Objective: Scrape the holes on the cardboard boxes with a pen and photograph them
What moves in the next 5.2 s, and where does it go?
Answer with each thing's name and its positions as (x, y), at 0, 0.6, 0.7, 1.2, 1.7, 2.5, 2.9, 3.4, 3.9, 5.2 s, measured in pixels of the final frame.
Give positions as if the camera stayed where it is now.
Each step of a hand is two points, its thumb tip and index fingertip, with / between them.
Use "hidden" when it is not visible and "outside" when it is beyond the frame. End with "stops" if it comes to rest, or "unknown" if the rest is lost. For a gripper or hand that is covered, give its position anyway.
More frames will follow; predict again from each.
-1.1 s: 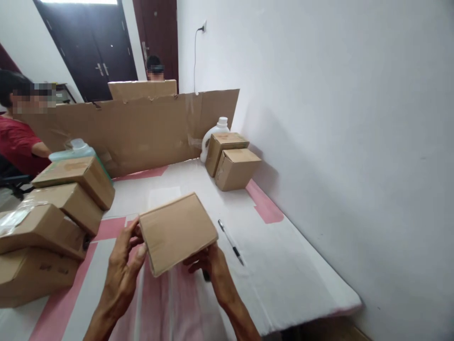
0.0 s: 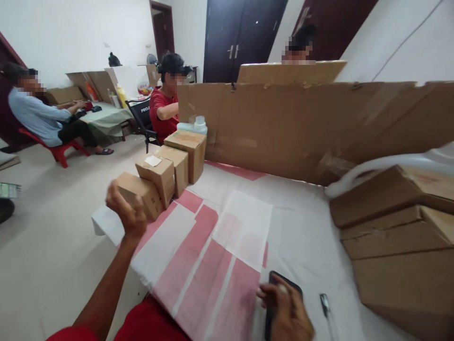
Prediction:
cardboard box with printed text and a circled hole: (140, 194) (169, 212) (188, 217) (229, 219) (235, 219) (212, 287) (202, 288) (207, 285) (219, 295) (213, 289)
pen with a black grip: (328, 317) (328, 317) (328, 317) (328, 317) (328, 317) (328, 317) (328, 317) (328, 317) hidden (321, 311)
left hand: (141, 197)/(119, 183) (148, 239)/(148, 223) (163, 256)/(158, 232) (239, 297)/(246, 250) (230, 205)/(238, 188) (219, 239)/(222, 228) (220, 248)/(221, 234) (219, 248)/(218, 234) (218, 279)/(215, 235) (219, 273)/(213, 234)
right hand: (261, 274)/(256, 269) (182, 226)/(187, 212) (198, 226)/(200, 214) (249, 247)/(234, 239) (244, 263)/(258, 244) (267, 275)/(262, 279) (228, 253)/(231, 252) (265, 270)/(271, 266) unknown

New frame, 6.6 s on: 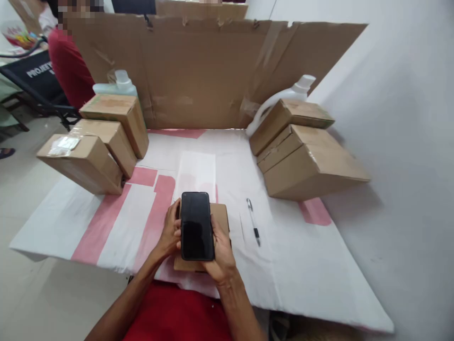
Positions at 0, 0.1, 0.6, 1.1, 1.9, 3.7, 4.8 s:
cardboard box with printed text and a circled hole: hidden hidden hidden (191, 240) (204, 237) (342, 200) (323, 198)
long cardboard box with a white label: (82, 164) (82, 164) (82, 164) (82, 164) (82, 164) (82, 164) (103, 174)
black smartphone: (197, 226) (192, 227) (194, 226) (211, 229) (231, 214) stops
right hand: (209, 212)/(186, 214) (201, 213)/(181, 217) (203, 217)/(185, 217) (229, 219)/(201, 221) (239, 209)/(235, 212) unknown

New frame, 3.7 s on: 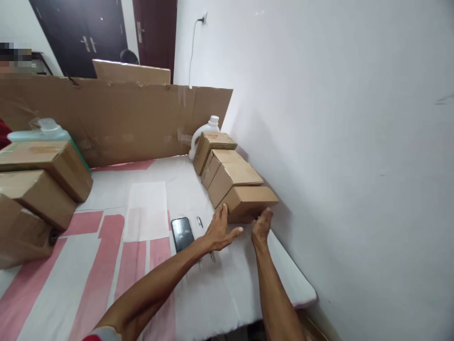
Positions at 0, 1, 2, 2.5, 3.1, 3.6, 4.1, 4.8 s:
cardboard box with printed text and a circled hole: (248, 203) (239, 204) stops
long cardboard box with a white label: (23, 232) (16, 237) (122, 235) (121, 310) (133, 309) (137, 308) (135, 312) (127, 320)
pen with a black grip: (203, 230) (203, 230) (203, 230) (203, 230) (203, 230) (203, 230) (200, 235) (150, 239)
left hand: (244, 231)/(227, 205) (11, 291)/(14, 272) (83, 223)/(97, 202) (114, 236)/(122, 227) (128, 235)/(136, 230) (141, 237)/(145, 231) (140, 243)/(143, 234) (145, 269)/(141, 232)

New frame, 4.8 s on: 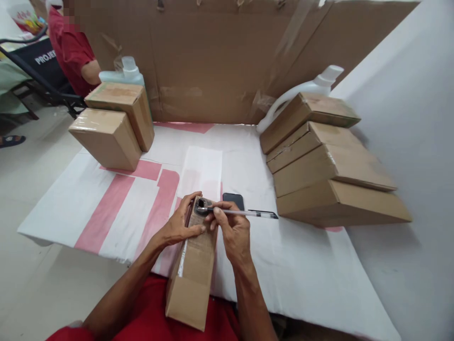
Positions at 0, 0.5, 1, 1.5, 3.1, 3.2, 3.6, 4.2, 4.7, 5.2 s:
long cardboard box with a white label: (193, 265) (194, 261) (200, 259) (198, 258) hidden hidden (195, 261) (196, 260) (198, 267) (257, 290)
black smartphone: (233, 205) (233, 205) (233, 205) (233, 213) (200, 233) (201, 234) (246, 219) (228, 219) stops
pen with a black grip: (243, 212) (267, 202) (253, 217) stops
right hand: (213, 207)/(211, 208) (244, 202)/(247, 208) (253, 225)/(255, 226) (222, 220)/(238, 217) (216, 222)/(186, 224) (217, 223)/(186, 226) (261, 215)/(236, 214) (235, 215)/(234, 212) (208, 244)/(209, 220) (262, 280)/(244, 251)

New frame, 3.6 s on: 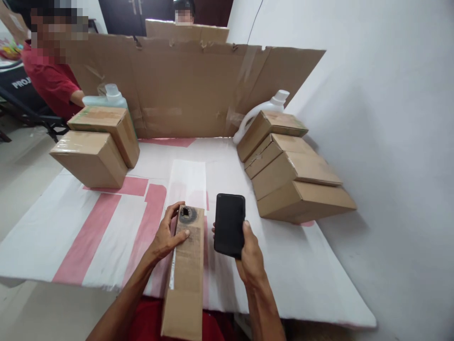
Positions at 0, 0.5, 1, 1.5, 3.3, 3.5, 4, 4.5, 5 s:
long cardboard box with a white label: (184, 272) (186, 272) (187, 277) (240, 288) hidden (328, 218) stops
plain cardboard box with clear tape and a corner hole: (90, 158) (90, 158) (90, 158) (90, 158) (104, 178) (118, 192) (168, 208) (176, 234) (167, 270)
black smartphone: (229, 224) (215, 228) stops
left hand: (190, 231)/(184, 203) (177, 214)/(180, 200) (170, 259)/(173, 233) (176, 260)/(185, 222) unknown
right hand: (241, 219)/(221, 221) (221, 223)/(221, 220) (197, 254)/(197, 230) (247, 281)/(230, 255) (129, 180)/(127, 176) (153, 185)/(151, 190) (204, 202)/(187, 209) (208, 239)/(202, 212) (194, 220)/(200, 239)

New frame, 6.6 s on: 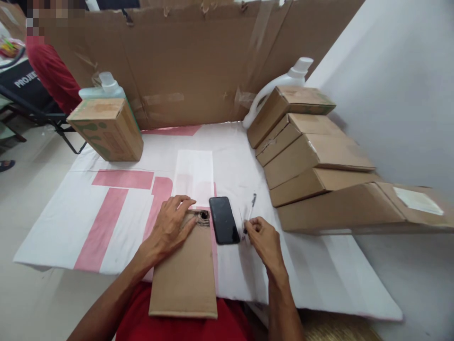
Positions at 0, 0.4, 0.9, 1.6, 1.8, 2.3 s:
pen with a black grip: (250, 214) (239, 221) (236, 220) (248, 222) (246, 222) (247, 228)
left hand: (195, 217)/(197, 204) (205, 230)/(191, 213) (205, 229)/(192, 215) (203, 226)/(194, 211) (185, 214)/(181, 196) (152, 235)/(164, 229)
right hand: (244, 219)/(248, 227) (220, 213)/(215, 210) (218, 216)/(214, 219) (245, 225)/(248, 227) (246, 226)/(247, 227) (212, 246)/(199, 239)

